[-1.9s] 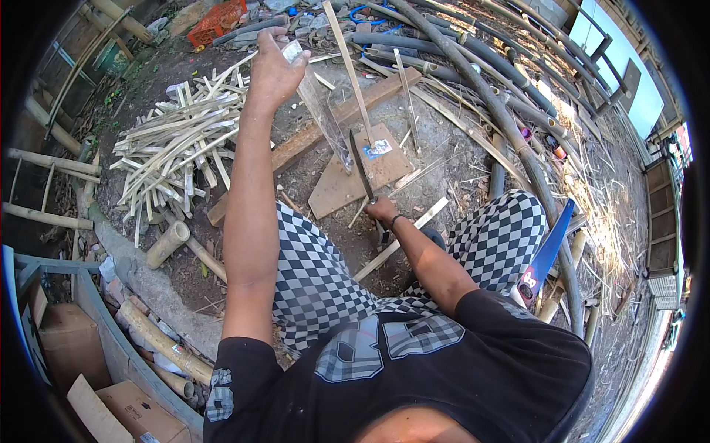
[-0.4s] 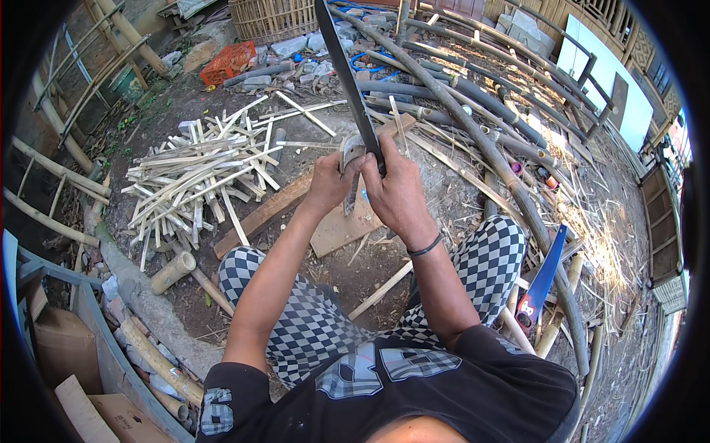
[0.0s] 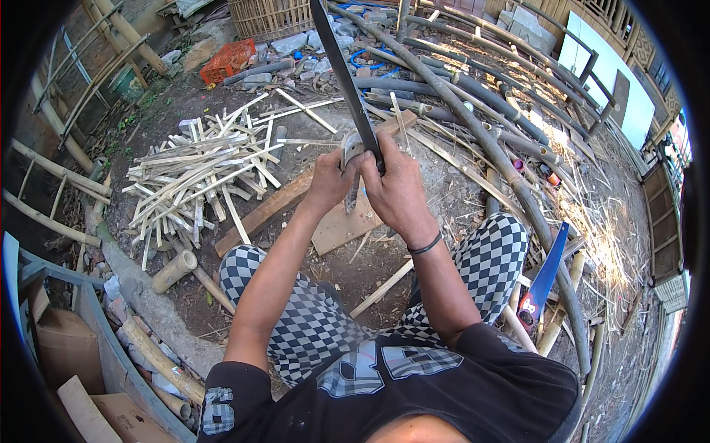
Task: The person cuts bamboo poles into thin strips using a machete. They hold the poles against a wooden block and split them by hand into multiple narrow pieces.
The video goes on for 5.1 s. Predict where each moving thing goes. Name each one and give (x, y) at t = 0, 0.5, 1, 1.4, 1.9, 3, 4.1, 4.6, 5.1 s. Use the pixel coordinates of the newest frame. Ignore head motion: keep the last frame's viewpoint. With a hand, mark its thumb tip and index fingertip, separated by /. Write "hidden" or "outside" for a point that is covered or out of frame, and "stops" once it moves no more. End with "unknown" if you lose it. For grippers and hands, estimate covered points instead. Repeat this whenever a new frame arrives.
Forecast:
machete with dark blade: (348, 86) (349, 89) (352, 76) (358, 112) (384, 103) (368, 158) (359, 220) (363, 112) (349, 91)
split bamboo slat: (352, 171) (353, 163) (339, 110) (353, 138) (366, 136) (352, 140) (322, 143) (329, 151) (343, 157)
left hand: (363, 153)/(361, 149) (357, 163)/(359, 154) (345, 136)/(344, 131) (355, 158)/(353, 156) (352, 127)/(332, 112) (362, 82)/(356, 86) (315, 90)/(313, 90) (334, 132)/(326, 129) (349, 144)/(347, 136)
right hand: (369, 153)/(374, 145) (367, 153)/(377, 145) (356, 113)/(366, 103) (353, 147)/(370, 141) (390, 133)/(396, 129) (383, 162)/(391, 162) (363, 240)/(370, 240) (359, 153)/(365, 157) (362, 137)/(361, 136)

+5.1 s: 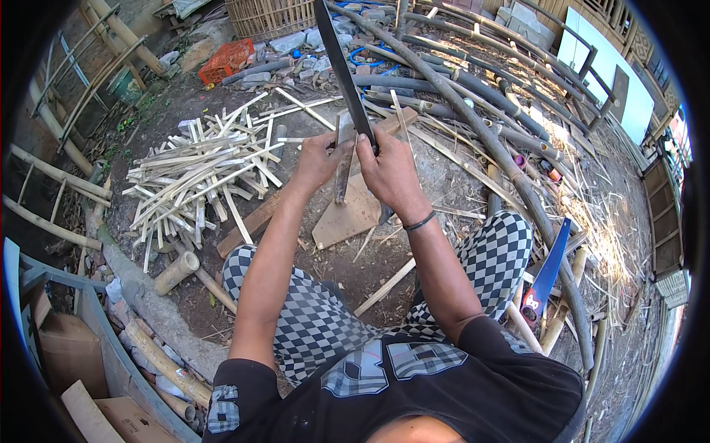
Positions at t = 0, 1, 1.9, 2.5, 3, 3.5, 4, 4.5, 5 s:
machete with dark blade: (349, 89) (347, 90) (367, 98) (375, 101) (355, 136) (355, 140) (350, 139) (340, 139) (351, 176)
split bamboo slat: (344, 155) (343, 151) (356, 140) (359, 140) (354, 143) (352, 140) (349, 137) (338, 141) (348, 146)
left hand: (350, 142)/(348, 134) (348, 135)/(345, 129) (361, 152)/(352, 146) (356, 146)/(351, 146) (364, 105)/(346, 91) (356, 92)/(345, 93) (349, 91)/(340, 89) (334, 94)/(337, 92) (361, 104)/(354, 96)
right hand: (364, 135)/(363, 134) (362, 124)/(371, 121) (377, 113)/(384, 115) (379, 126)/(382, 123) (358, 157)/(367, 151) (362, 165)/(368, 159) (365, 160)/(367, 156) (356, 164)/(360, 160) (378, 192)/(377, 190)

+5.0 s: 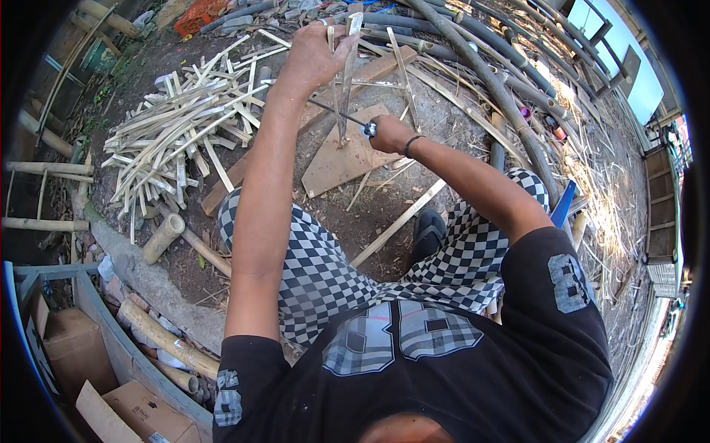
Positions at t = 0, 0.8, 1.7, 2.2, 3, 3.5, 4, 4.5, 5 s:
machete with dark blade: (344, 116) (350, 144) (350, 145) (347, 182) stops
split bamboo slat: (342, 83) (321, 90) (310, 103) (263, 87) (256, 45) (250, 52) (245, 50) (244, 59) (268, 64)
bunch of thin bamboo strips: hidden hidden hidden hidden (441, 148) (436, 78) (405, 68) (339, 25) (320, 59)
left hand: (358, 36)/(350, 28) (333, 32)/(338, 26) (327, 52)/(331, 49) (222, 18)/(240, 14) (265, 36)/(237, 35) (268, 41)/(243, 38) (271, 44)/(247, 40) (270, 50)/(247, 44) (269, 56)/(248, 50)
right hand: (375, 134)/(373, 132) (371, 175)/(377, 170) (360, 192)/(365, 187) (339, 167)/(367, 130) (383, 122)/(388, 126) (373, 105)/(386, 107) (418, 122)/(426, 116) (395, 73)/(391, 64) (379, 92)/(379, 87)

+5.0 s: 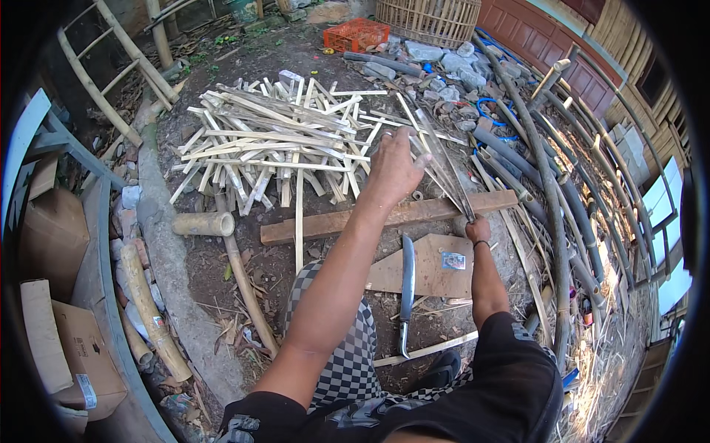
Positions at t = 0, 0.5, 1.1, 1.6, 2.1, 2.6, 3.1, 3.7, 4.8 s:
split bamboo slat: (419, 161) (435, 154) (386, 136) (323, 131) (348, 145) (347, 138) (380, 164) (389, 183) (270, 118)
bunch of thin bamboo strips: (438, 161) (329, 71) hidden hidden hidden hidden hidden hidden hidden
left hand: (426, 154)/(409, 132) (459, 149)/(456, 131) (397, 126)/(393, 112) (325, 121)/(319, 111) (344, 137)/(339, 126) (358, 135)/(356, 121) (376, 156)/(375, 139) (374, 177)/(375, 160) (291, 162)/(276, 139)
right hand: (469, 221)/(471, 216) (387, 124)/(401, 115) (469, 213)/(470, 209) (530, 312)/(527, 314) (530, 359)/(534, 362) (587, 333)/(585, 333) (536, 203)/(537, 187) (546, 261)/(544, 254) (479, 282)/(480, 261)

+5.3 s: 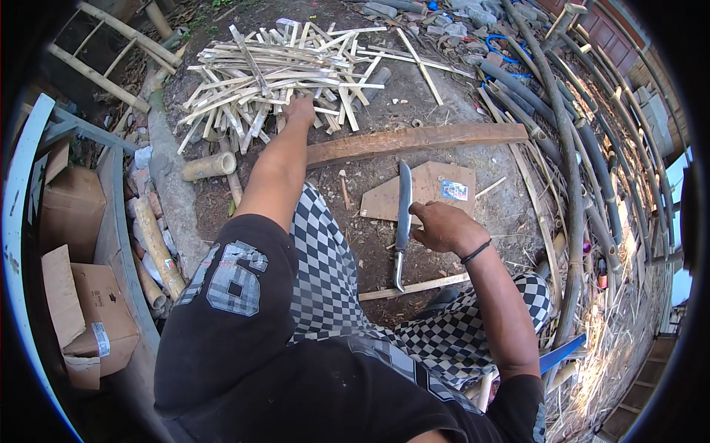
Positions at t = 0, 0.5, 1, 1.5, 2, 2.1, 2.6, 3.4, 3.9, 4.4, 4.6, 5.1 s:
machete with dark blade: (404, 221) (404, 221) (404, 221) (404, 221) (410, 218) (405, 216) (422, 198) (472, 186) (521, 159) (512, 106) (521, 113) (536, 101)
thin pale bamboo strip: hidden (326, 43) (272, 8) (242, 93) stops
thick yellowish bamboo tube: (158, 249) (158, 249) (158, 249) (158, 249) (158, 257) (157, 263) (135, 141) (464, 146) (457, 133) (464, 142) (467, 144) (469, 138)
left hand: (307, 109)/(308, 95) (352, 52)/(350, 49) (298, 1)/outside (185, 241)/(165, 253) (172, 257)/(151, 259) (176, 254)/(158, 251) (164, 134)/(147, 113) (458, 166)/(449, 106) (472, 156)/(447, 101) (477, 164)/(457, 109) (468, 174)/(458, 118) (469, 164)/(458, 114)
right hand: (414, 230)/(417, 212) (425, 220)/(423, 195) (442, 217)/(441, 194) (443, 236)/(445, 216) (398, 251)/(415, 236) (404, 248)/(417, 238) (400, 205)/(403, 209) (452, 211)/(456, 208) (476, 221)/(483, 214) (486, 187)/(505, 177) (488, 192)/(506, 183) (522, 166)/(541, 161)

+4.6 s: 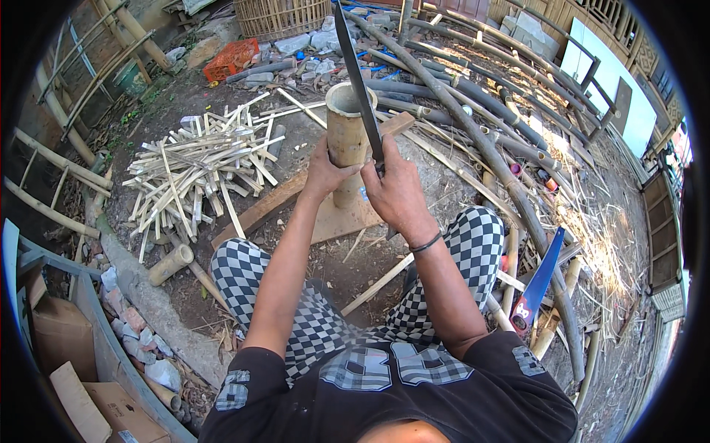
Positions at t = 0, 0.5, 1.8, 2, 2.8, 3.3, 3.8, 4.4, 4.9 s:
machete with dark blade: (362, 94) (361, 80) (438, 91) (355, 90) (385, 96) (384, 71) (368, 57) (361, 123) (364, 142)
thick yellowish bamboo tube: (348, 142) (349, 138) (340, 78) (353, 132) (374, 136) (369, 123) (357, 119) (350, 137) (356, 139)
left hand: (364, 164)/(337, 129) (363, 157)/(337, 126) (365, 26)/(330, 4) (315, 175)/(297, 126) (343, 80)/(333, 61) (342, 60)/(335, 40) (323, 51)/(314, 35) (315, 110)/(305, 96) (321, 125)/(309, 112)
right hand: (368, 158)/(379, 145) (375, 125)/(387, 113) (415, 15)/(421, 26) (384, 124)/(388, 120) (417, 127)/(438, 140) (426, 103)/(440, 103) (410, 73)/(418, 70) (399, 140)/(406, 135) (405, 151)/(415, 152)

